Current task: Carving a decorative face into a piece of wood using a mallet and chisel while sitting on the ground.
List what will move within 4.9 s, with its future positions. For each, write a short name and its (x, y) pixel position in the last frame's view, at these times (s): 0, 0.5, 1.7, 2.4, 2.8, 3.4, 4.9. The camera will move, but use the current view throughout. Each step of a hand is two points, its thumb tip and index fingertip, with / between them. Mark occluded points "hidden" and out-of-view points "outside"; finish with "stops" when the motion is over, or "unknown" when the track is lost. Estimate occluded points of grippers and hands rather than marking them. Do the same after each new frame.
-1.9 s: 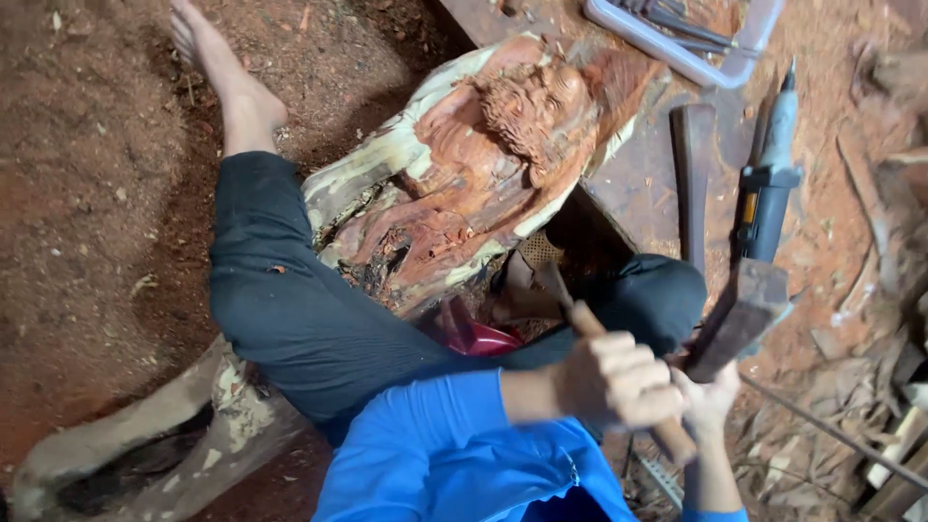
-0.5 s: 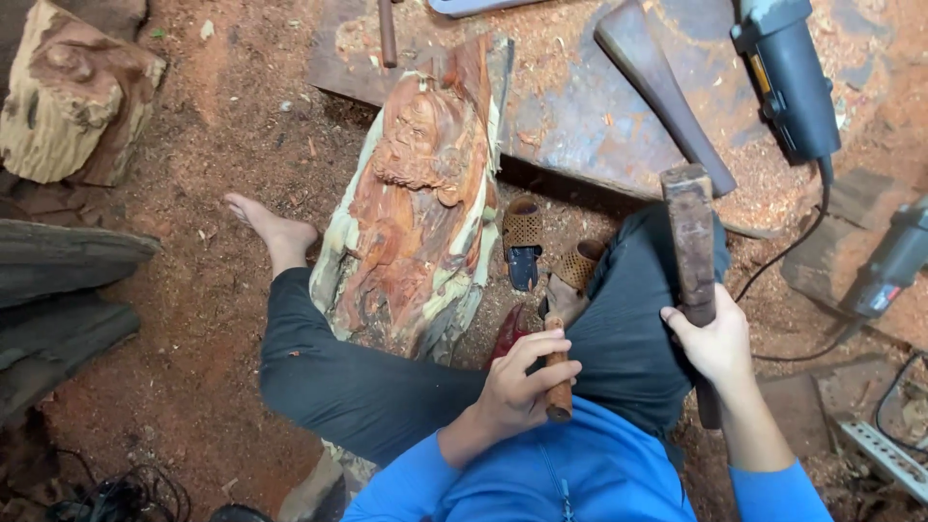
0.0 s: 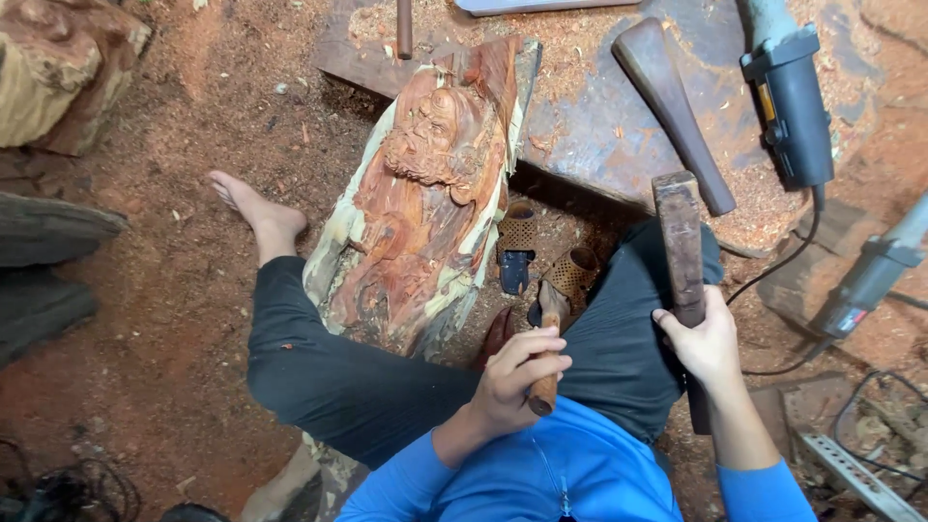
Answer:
long dark wooden mallet: (686, 291) (691, 291) (730, 290) (687, 278) (735, 299) (743, 306) (731, 292)
chisel with light brown handle: (547, 355) (596, 353) (730, 58) (677, 103) stops
narrow chisel with dark reddish handle: (405, 20) (405, 20) (405, 20) hidden hidden hidden outside
left hand: (562, 379)/(568, 362) (617, 356)/(626, 339) (738, 131)/(757, 102) (602, 483)/(605, 482) (580, 448)/(570, 456) (572, 401)/(575, 387) (447, 54)/(427, 51)
right hand: (661, 318)/(684, 301) (658, 307)/(677, 304) (697, 309)/(703, 303) (656, 301)/(675, 291) (701, 323)/(716, 309) (714, 327)/(727, 312) (699, 314)/(715, 309)

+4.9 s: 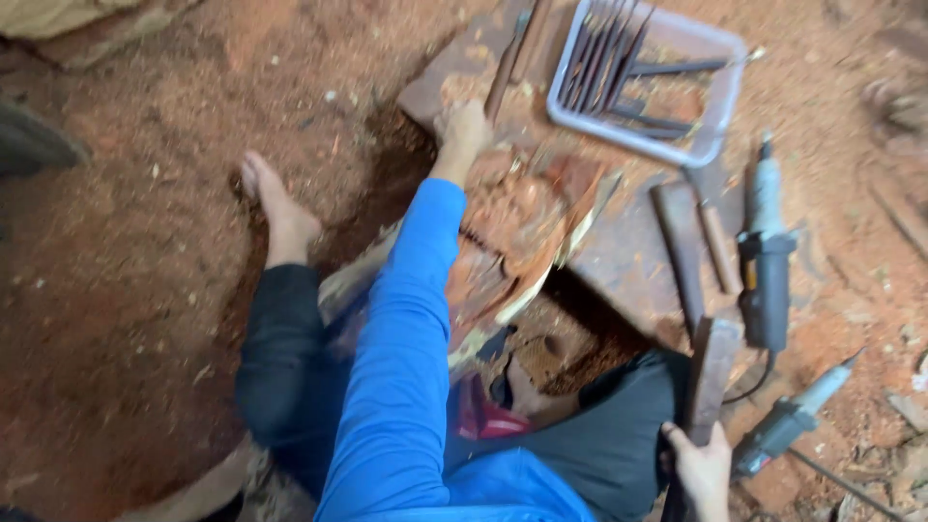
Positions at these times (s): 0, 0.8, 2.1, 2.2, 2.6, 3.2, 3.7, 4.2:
long dark wooden mallet: (702, 416) (713, 416) (719, 405) (715, 411) (717, 405) (712, 424) (665, 379) (650, 383)
narrow chisel with dark reddish handle: (503, 73) hidden (515, 321) (544, 344) (543, 321) (538, 324) (531, 331) (524, 336)
right hand: (671, 430)/(684, 428) (682, 426)/(697, 419) (688, 421)/(699, 417) (684, 421)/(695, 417) (688, 418)/(698, 414) (705, 437)/(711, 415) (644, 413)/(648, 388) (632, 424)/(636, 393)

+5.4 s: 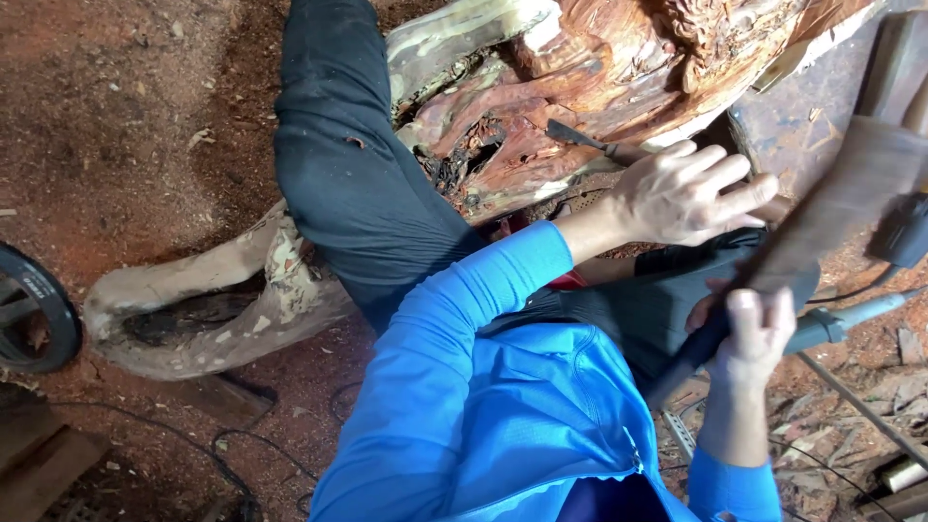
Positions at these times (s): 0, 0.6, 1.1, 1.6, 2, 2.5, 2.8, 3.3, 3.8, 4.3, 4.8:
long dark wooden mallet: (789, 254) (790, 255) (755, 269) (799, 243) (798, 226) (799, 203) (807, 201) (808, 210) (798, 211) (793, 201) (806, 206)
narrow chisel with dark reddish handle: (660, 167) (648, 161) (632, 258) (585, 292) (591, 290) (611, 296) (603, 288) (618, 274) (801, 168) outside outside
left hand: (763, 220)/(771, 174) (757, 205)/(758, 163) (741, 277)/(721, 243) (616, 331)/(623, 320) (628, 329)/(626, 315) (648, 330)/(644, 309) (619, 318)/(628, 296) (643, 307)/(650, 280) (876, 234)/(875, 210) outside outside
right hand: (741, 295)/(746, 272) (739, 290)/(742, 264) (720, 306)/(737, 283) (775, 265)/(834, 243) (767, 239)/(813, 226) (775, 213)/(817, 202) (785, 215)/(826, 203) (788, 221)/(821, 218) (781, 220)/(811, 216) (773, 227)/(805, 225) (781, 221)/(799, 224)

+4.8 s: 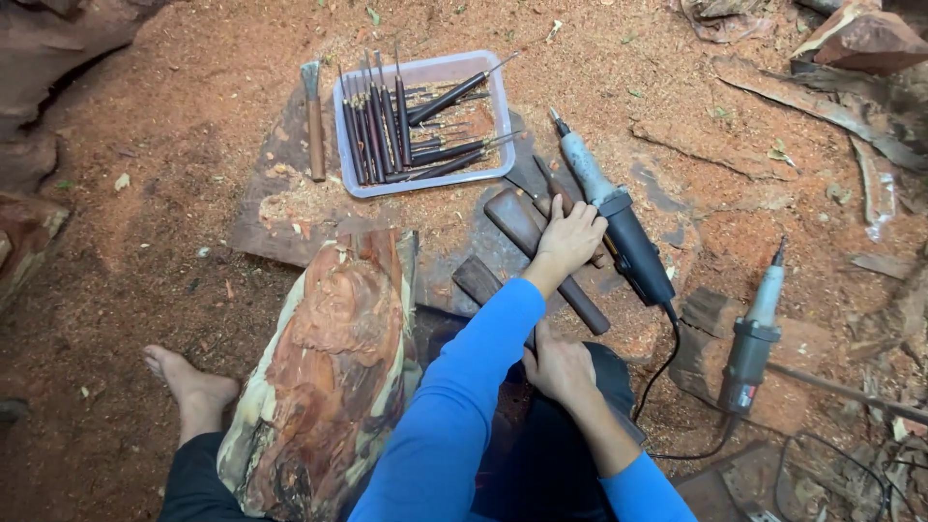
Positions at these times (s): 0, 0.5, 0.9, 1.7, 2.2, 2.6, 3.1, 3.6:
wide-bladed chisel with wooden handle: (315, 123) (322, 123) (328, 123) (66, 330) (262, 395) (281, 364) (269, 382) (317, 353)
left hand: (594, 232)/(591, 230) (328, 113)/(331, 107) (333, 150)/(319, 150) (49, 317)/(14, 327) (231, 405)/(229, 405) (286, 349)/(277, 350) (277, 372)/(275, 375) (283, 376)/(268, 373)
right hand: (521, 353)/(539, 337) (523, 349)/(542, 314) (532, 345)/(553, 308) (540, 357)/(560, 325) (582, 408)/(600, 373) (578, 409)/(602, 375) (584, 409)/(606, 377) (584, 414)/(611, 385)

